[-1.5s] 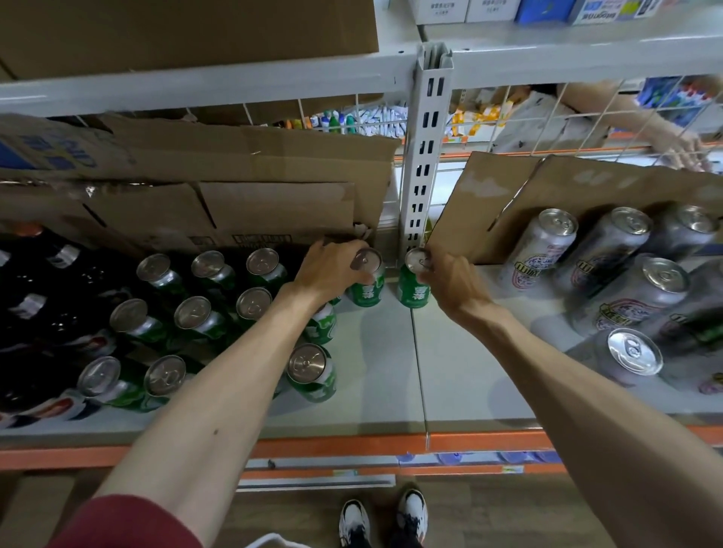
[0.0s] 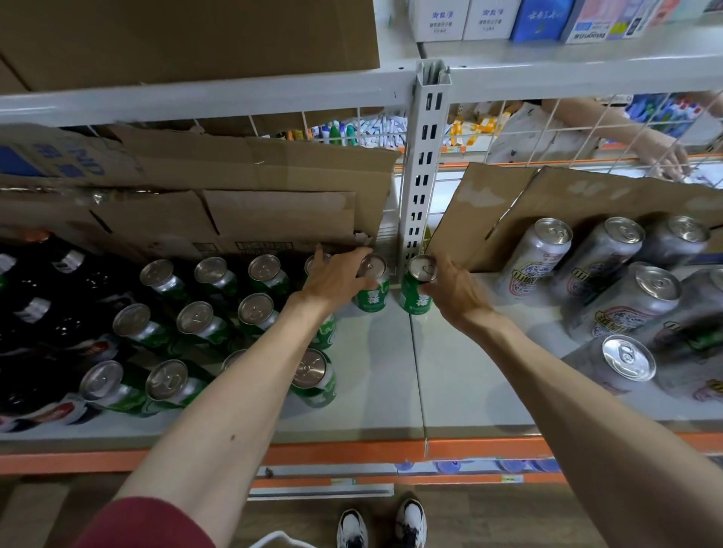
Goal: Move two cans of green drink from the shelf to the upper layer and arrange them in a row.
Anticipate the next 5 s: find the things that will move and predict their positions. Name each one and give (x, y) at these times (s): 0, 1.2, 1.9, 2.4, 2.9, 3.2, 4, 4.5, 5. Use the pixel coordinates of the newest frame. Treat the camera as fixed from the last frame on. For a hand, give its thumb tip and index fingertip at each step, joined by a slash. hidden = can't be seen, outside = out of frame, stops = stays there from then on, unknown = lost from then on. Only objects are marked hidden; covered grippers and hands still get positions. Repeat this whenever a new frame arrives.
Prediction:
green drink can: hidden outside outside outside outside outside outside (409, 507) (345, 339)
green drink can: hidden outside outside outside outside outside outside (501, 397) (404, 309)
left hand: (379, 279)/(371, 249) (601, 263)/(602, 254) outside outside outside outside outside (448, 471)/(394, 440) (369, 322)/(340, 293)
right hand: (420, 286)/(430, 264) (657, 274)/(683, 261) outside outside outside outside outside (487, 395)/(501, 356) (386, 299)/(410, 280)

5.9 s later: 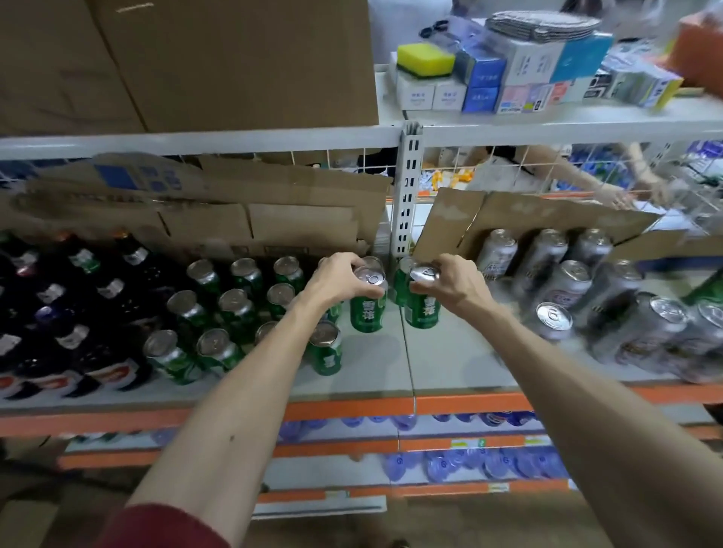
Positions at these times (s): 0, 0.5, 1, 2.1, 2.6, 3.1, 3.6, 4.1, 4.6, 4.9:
green drink can: (423, 297) (409, 299) (411, 307) stops
left hand: (384, 290)/(365, 263) (379, 296)/(366, 276) (390, 304)/(373, 285) (386, 312)/(373, 291) (392, 295)/(371, 271) (566, 293)/(568, 290) outside outside outside outside
right hand: (411, 285)/(420, 274) (398, 290)/(410, 281) (400, 297)/(414, 289) (400, 310)/(418, 294) (415, 300)/(439, 289) (634, 337)/(642, 332) outside outside outside outside

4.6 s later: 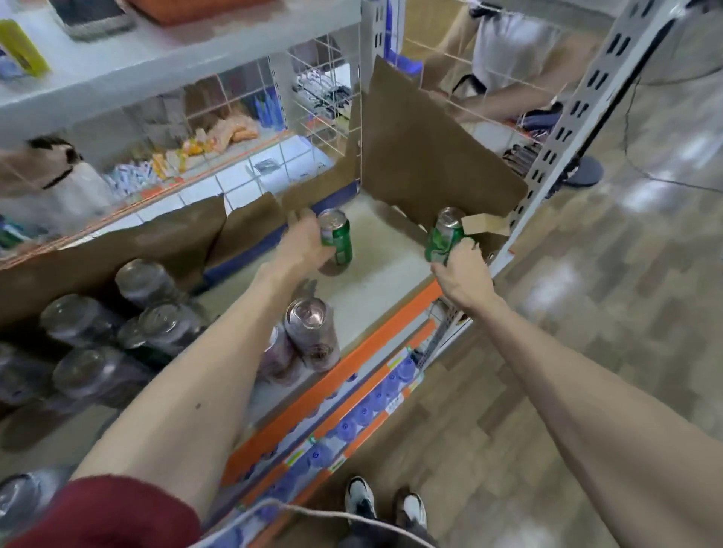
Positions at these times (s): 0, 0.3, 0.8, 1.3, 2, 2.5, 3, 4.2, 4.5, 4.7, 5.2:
green drink can: (334, 237) (334, 237) (340, 237) (289, 208) outside outside outside outside outside outside outside
green drink can: (445, 234) (445, 232) (442, 232) (377, 198) outside outside outside outside outside outside outside
left hand: (327, 249)/(310, 229) (341, 246)/(315, 217) (354, 236)/(330, 219) (307, 205)/(274, 190) outside outside outside outside outside outside outside
right hand: (437, 264)/(459, 252) (435, 239)/(455, 231) (435, 226)/(463, 218) (368, 190)/(402, 173) outside outside outside outside outside outside outside

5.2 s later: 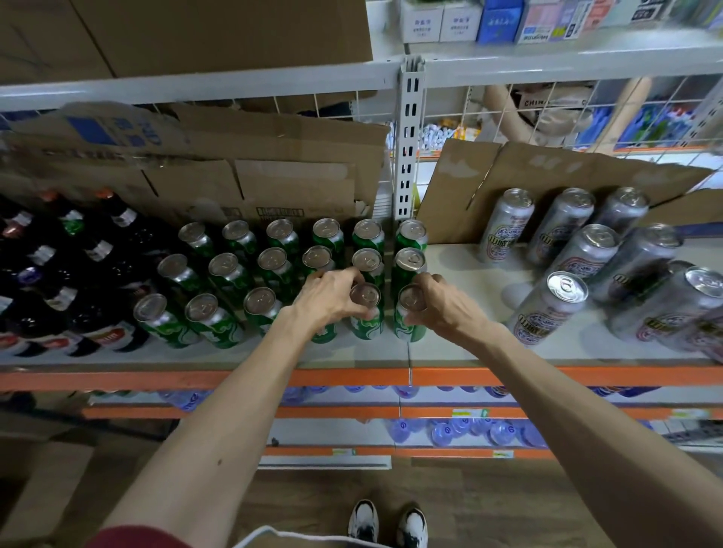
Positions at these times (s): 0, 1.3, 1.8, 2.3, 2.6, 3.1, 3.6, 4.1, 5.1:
green drink can: (603, 249) (603, 249) (603, 249) (603, 249) (603, 249) (603, 249) (603, 249) (603, 249) (602, 264)
green drink can: (651, 285) (651, 285) (651, 285) (651, 285) (651, 285) (651, 285) hidden hidden (691, 273)
left hand: (376, 314)/(360, 282) (366, 319)/(364, 280) (365, 317)/(362, 279) (365, 319)/(365, 280) (364, 319)/(364, 281) (455, 268)/(458, 256) (672, 289)/(666, 281) (640, 228)/(633, 222) (603, 242)/(599, 231)
right hand: (408, 319)/(420, 286) (414, 313)/(416, 286) (413, 316)/(416, 288) (413, 318)/(416, 287) (414, 317)/(416, 286) (493, 278)/(506, 262) outside outside (675, 273)/(689, 269)

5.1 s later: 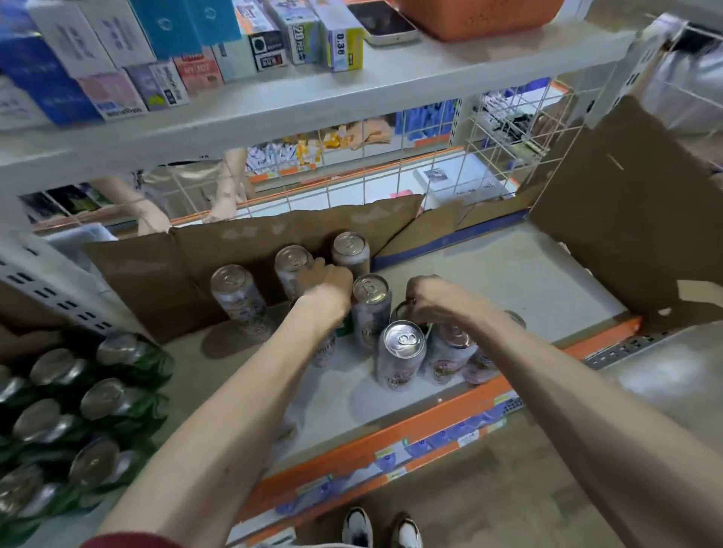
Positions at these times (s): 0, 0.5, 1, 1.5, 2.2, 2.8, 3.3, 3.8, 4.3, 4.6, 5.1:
green drink can: (343, 321) (344, 318) (333, 278) (274, 170) (23, 341) (143, 363) (163, 350) (181, 343) (182, 342) (176, 344) (167, 338)
green drink can: (409, 316) (410, 313) (413, 298) (370, 175) (147, 283) (195, 352) (229, 366) (235, 358) (241, 357) (236, 359) (187, 379)
left hand: (334, 299)/(335, 283) (334, 290)/(333, 278) (329, 270)/(323, 242) (281, 152)/(234, 90) (41, 305)/outside (157, 346)/(137, 307) (177, 334)/(157, 306) (193, 348)/(173, 312) (190, 348)/(178, 313) (186, 349)/(173, 316) (132, 347)/(120, 314)
right hand: (405, 314)/(417, 305) (407, 310)/(410, 302) (410, 296)/(424, 287) (376, 156)/(391, 152) (125, 263)/(158, 252) (177, 345)/(202, 322) (222, 362)/(234, 340) (227, 354)/(240, 337) (228, 354)/(240, 334) (220, 355)/(231, 336) (164, 381)/(185, 358)

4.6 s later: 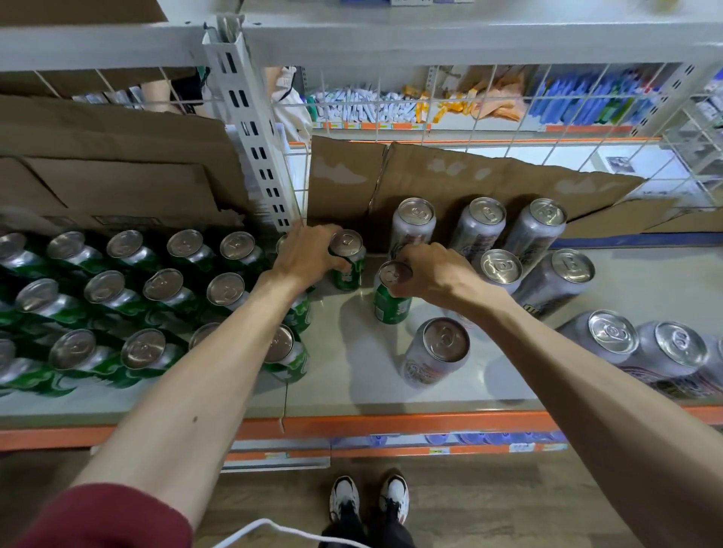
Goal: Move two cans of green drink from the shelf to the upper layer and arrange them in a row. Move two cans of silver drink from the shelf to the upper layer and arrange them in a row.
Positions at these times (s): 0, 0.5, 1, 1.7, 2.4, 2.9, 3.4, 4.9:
green drink can: (393, 293) (350, 295) (341, 296) (345, 300) (349, 307) stops
tall silver drink can: (412, 225) (412, 225) (412, 225) (412, 225) (412, 225) (412, 225) (413, 234) (400, 243)
tall silver drink can: (479, 226) (479, 226) (479, 226) (479, 226) (479, 226) (479, 226) (472, 230) (452, 248)
left hand: (352, 268)/(343, 233) (317, 250)/(309, 215) (278, 267)/(284, 240) (274, 267)/(280, 240) (350, 246)/(358, 218) (428, 222)/(423, 187) (435, 235)/(409, 204) (413, 242)/(400, 210)
right hand: (390, 284)/(400, 269) (342, 291)/(362, 276) (334, 293)/(357, 275) (335, 299)/(358, 284) (462, 238)/(483, 238) (553, 215)/(580, 207) (484, 218)/(499, 198) (465, 238)/(477, 217)

